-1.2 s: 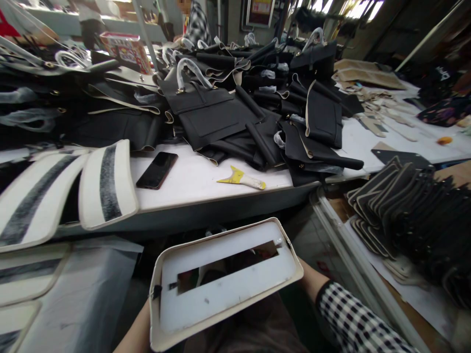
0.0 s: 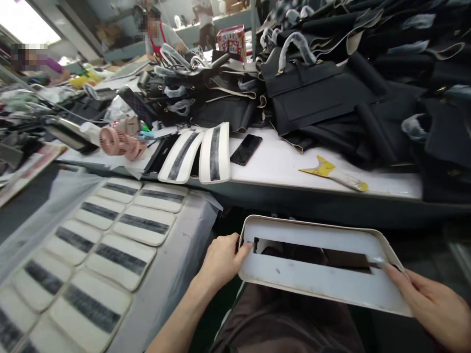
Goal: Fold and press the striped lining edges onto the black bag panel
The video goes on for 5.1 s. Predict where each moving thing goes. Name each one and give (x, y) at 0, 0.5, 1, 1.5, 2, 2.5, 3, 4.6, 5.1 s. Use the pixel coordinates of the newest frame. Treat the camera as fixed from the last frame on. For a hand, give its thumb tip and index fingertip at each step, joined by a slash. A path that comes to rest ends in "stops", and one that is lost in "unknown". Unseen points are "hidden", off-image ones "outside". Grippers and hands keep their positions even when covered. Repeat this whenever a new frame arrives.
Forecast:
black bag body with open bottom: (320, 263) (303, 255) (302, 262) (303, 263) (302, 267) (323, 276) (311, 264) hidden hidden
cream base panel with dark stripe: (180, 155) (180, 155) (180, 155) (180, 155) (180, 155) (180, 155) (180, 155) (180, 155) (135, 120)
left hand: (249, 242)/(240, 254) (247, 232)/(243, 246) (251, 247)/(247, 256) (254, 255)/(247, 262) (244, 246)/(240, 256) (239, 245)/(241, 257) (241, 248)/(243, 253) (176, 188)/(172, 188) unknown
right hand: (386, 272)/(388, 281) (394, 261)/(402, 286) (401, 266)/(390, 271) (396, 273)/(388, 279) (397, 295)/(389, 308) unknown

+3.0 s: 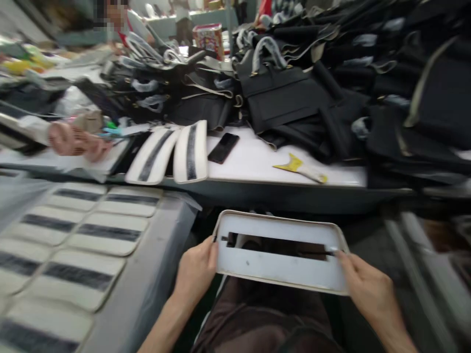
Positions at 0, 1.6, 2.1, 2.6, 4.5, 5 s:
cream base panel with dark stripe: (153, 155) (153, 155) (90, 113) outside (311, 197) (300, 239)
left hand: (215, 245)/(218, 250) (143, 189)/(139, 190) unknown

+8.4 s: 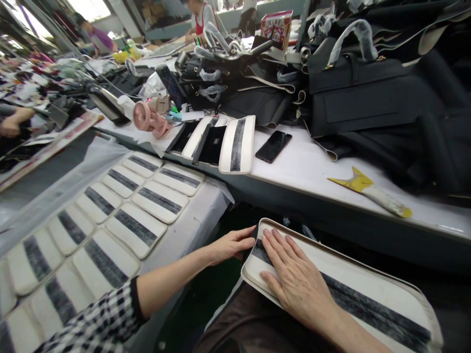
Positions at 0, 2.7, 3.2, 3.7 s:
black bag body with open bottom: (339, 289) hidden hidden (327, 284)
left hand: (257, 241)/(260, 227) (407, 347)/(449, 350) outside outside

